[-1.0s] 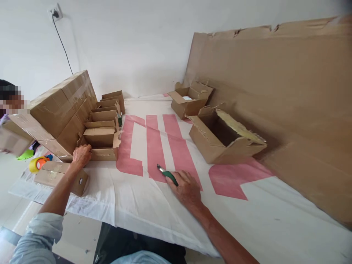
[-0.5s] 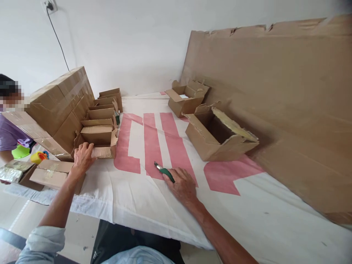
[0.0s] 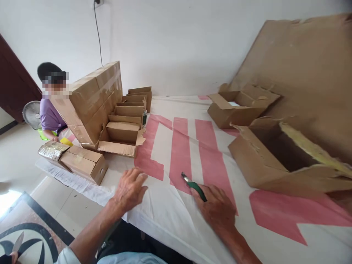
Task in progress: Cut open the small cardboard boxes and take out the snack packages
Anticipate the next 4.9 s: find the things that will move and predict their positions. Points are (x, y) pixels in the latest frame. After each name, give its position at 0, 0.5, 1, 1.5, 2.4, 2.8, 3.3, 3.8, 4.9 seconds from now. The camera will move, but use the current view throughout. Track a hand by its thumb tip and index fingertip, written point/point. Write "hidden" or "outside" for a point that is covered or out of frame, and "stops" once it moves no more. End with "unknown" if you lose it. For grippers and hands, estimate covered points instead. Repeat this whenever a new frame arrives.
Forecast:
green utility knife: (195, 188) (195, 188) (195, 188) (195, 187) (176, 185) (178, 184) (177, 184) (181, 176) (145, 178)
small taped cardboard box: (84, 163) (83, 164) (104, 175) (129, 187) (138, 188) (141, 189) (141, 189) (139, 189) (136, 190)
left hand: (143, 184)/(148, 176) (95, 170)/(90, 154) (87, 163)/(84, 155) (107, 181)/(105, 174) (112, 184)/(112, 179) (116, 185)/(114, 180) (117, 184)/(116, 180) (117, 184)/(116, 182) (117, 186)/(118, 183)
right hand: (193, 188)/(195, 187) (193, 190)/(195, 188) (193, 190)/(194, 188) (193, 189)/(194, 187) (174, 187)/(170, 184) (176, 188)/(172, 184) (176, 188)/(172, 184) (180, 179)/(175, 176) (146, 176)/(151, 186)

